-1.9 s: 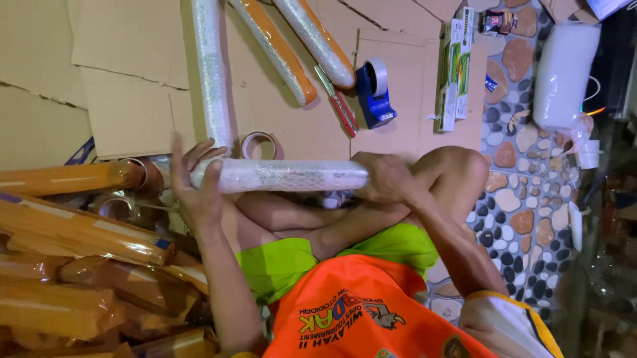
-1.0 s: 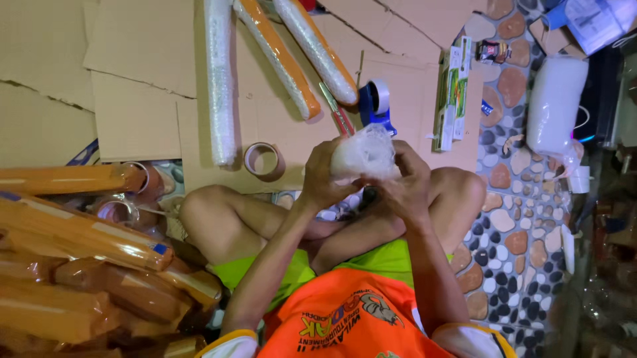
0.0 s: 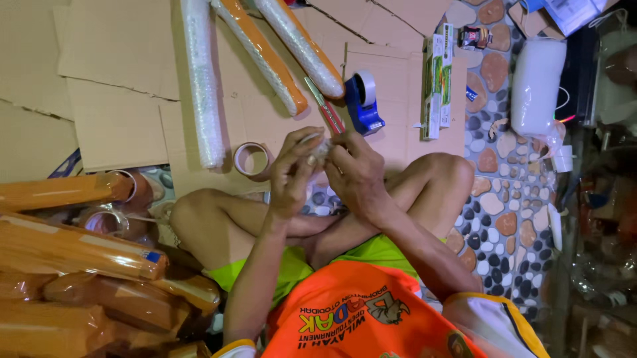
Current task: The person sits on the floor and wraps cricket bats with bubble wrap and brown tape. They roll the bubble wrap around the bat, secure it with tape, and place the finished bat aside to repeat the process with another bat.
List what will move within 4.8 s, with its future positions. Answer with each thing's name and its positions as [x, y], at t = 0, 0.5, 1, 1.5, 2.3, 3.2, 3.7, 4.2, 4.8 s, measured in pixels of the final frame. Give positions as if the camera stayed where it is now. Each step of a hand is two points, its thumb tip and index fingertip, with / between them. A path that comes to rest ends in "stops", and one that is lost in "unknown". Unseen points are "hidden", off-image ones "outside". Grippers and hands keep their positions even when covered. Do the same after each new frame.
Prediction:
short bubble-wrapped bat: [317, 162] [290, 166] [305, 162] [339, 168] [230, 207] [297, 155] stops
brown tape roll: [254, 161] [254, 161] [254, 161] [254, 161] [266, 150] [306, 187] [318, 193] [313, 193] [198, 164]
left hand: [310, 156]/[322, 136] [280, 161]/[282, 158] [293, 145]/[282, 137] [333, 162]/[337, 138] [150, 201]/[142, 201] [310, 212]/[306, 207] [313, 217]/[311, 214] [313, 218]/[310, 211] [216, 155]/[211, 139]
right hand: [327, 156]/[329, 160] [379, 118]/[383, 114] [379, 150]/[389, 149] [332, 156]/[357, 154] [277, 145]/[283, 153] [324, 195]/[334, 196] [335, 202]/[344, 171] [330, 201]/[331, 189] [374, 155]/[384, 157]

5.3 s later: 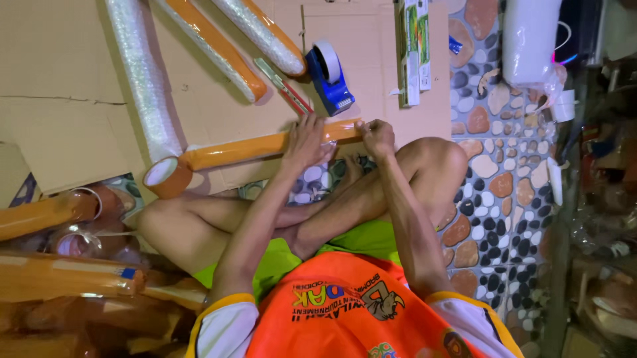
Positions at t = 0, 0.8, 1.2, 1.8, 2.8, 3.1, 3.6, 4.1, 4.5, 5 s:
short bubble-wrapped bat: [271, 146] [257, 147] [250, 150] [258, 172] [172, 175] [167, 160] [123, 156] [335, 123] [309, 146] [313, 147]
brown tape roll: [168, 177] [168, 177] [168, 177] [226, 247] [233, 150] [299, 188] [294, 183] [254, 187] [260, 177] [240, 185]
left hand: [332, 147]/[326, 117] [327, 142]/[316, 126] [321, 148]/[315, 105] [239, 216]/[223, 147] [109, 94]/[169, 96] [58, 124]/[106, 123] [89, 115]/[96, 107] [296, 161]/[272, 132] [269, 160]/[265, 147] [262, 163]/[253, 168]
right hand: [357, 121]/[362, 127] [318, 141]/[316, 136] [312, 125]/[324, 114] [329, 106]/[328, 113] [248, 161]/[238, 156] [280, 187]/[304, 189] [281, 190]/[296, 162] [327, 134]/[341, 137] [313, 128]/[317, 144] [318, 145]/[328, 163]

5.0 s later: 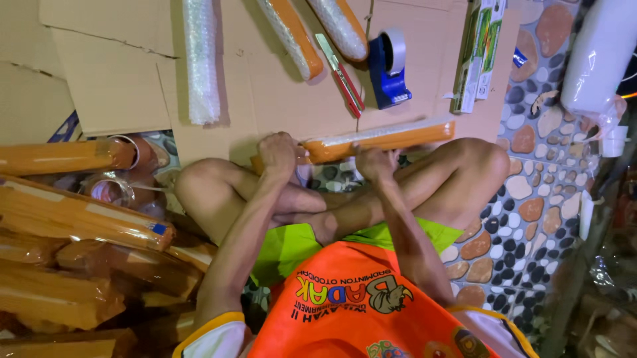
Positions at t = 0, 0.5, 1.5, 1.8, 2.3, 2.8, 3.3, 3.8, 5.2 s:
short bubble-wrapped bat: [378, 140] [343, 136] [343, 136] [343, 136] [344, 88] [338, 78] stops
long bubble-wrapped bat: [201, 58] [201, 58] [201, 58] [201, 58] [201, 58] [241, 56] [300, 99] [301, 123] [291, 106]
brown tape roll: [274, 162] [286, 149] [248, 126] [153, 127] [110, 73] [174, 59] stops
red utility knife: [340, 76] [347, 90] [302, 175] [329, 88] [359, 83] stops
left hand: [298, 144]/[287, 147] [300, 138]/[292, 136] [263, 119]/[261, 119] [167, 110]/[159, 105] [186, 61]/[123, 62] [268, 134]/[248, 108] [310, 133]/[298, 79] [322, 114]/[315, 86] [291, 109]/[285, 90]
right hand: [355, 137]/[359, 156] [354, 117]/[358, 107] [320, 193]/[310, 170] [342, 121]/[339, 95] [324, 102]/[318, 69] [273, 60]/[280, 40] [291, 150]/[291, 123] [327, 118]/[330, 105] [401, 45]/[406, 47]

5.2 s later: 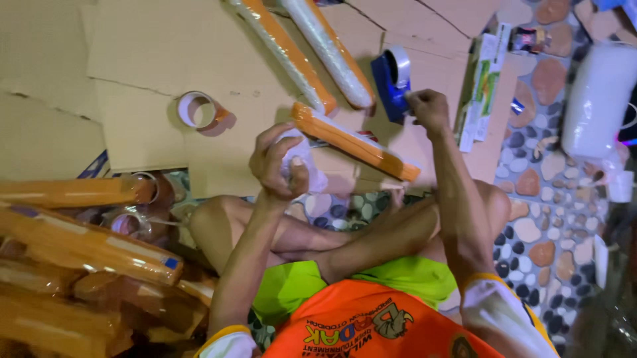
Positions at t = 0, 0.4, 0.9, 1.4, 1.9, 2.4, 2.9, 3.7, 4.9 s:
long bubble-wrapped bat: [299, 162] [302, 162] [307, 170] [296, 176] [291, 148] [302, 149] [284, 166] [300, 178] [281, 168]
left hand: [299, 161]/[295, 144] [309, 165]/[290, 147] [320, 176]/[306, 160] [300, 179]/[292, 163] [303, 156]/[294, 141] [315, 153]/[303, 140] [305, 194]/[288, 158] [249, 147]/[230, 127] [285, 165]/[301, 144]
right hand: [403, 97]/[408, 98] [415, 129]/[426, 133] [311, 172]/[336, 157] [311, 166]/[293, 131] [416, 106]/[416, 109] [334, 160]/[340, 156] [285, 183]/[283, 131] [366, 209]/[361, 176] [309, 174]/[308, 170]

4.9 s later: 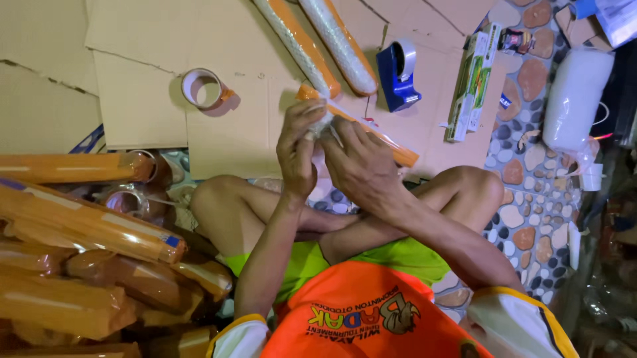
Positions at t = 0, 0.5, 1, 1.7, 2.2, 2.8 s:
long bubble-wrapped bat: [318, 127] [290, 145] [303, 139] [314, 151] [302, 159] [318, 158]
left hand: [309, 135]/[326, 114] [277, 144]/[279, 149] [303, 135]/[293, 148] [307, 140]/[305, 133] [305, 165]/[310, 130] [308, 124]/[313, 134]
right hand: [331, 145]/[329, 142] [420, 90]/[423, 86] [419, 114]/[420, 116] [306, 141]/[335, 135] [310, 178]/[303, 143] [410, 97]/[413, 95]

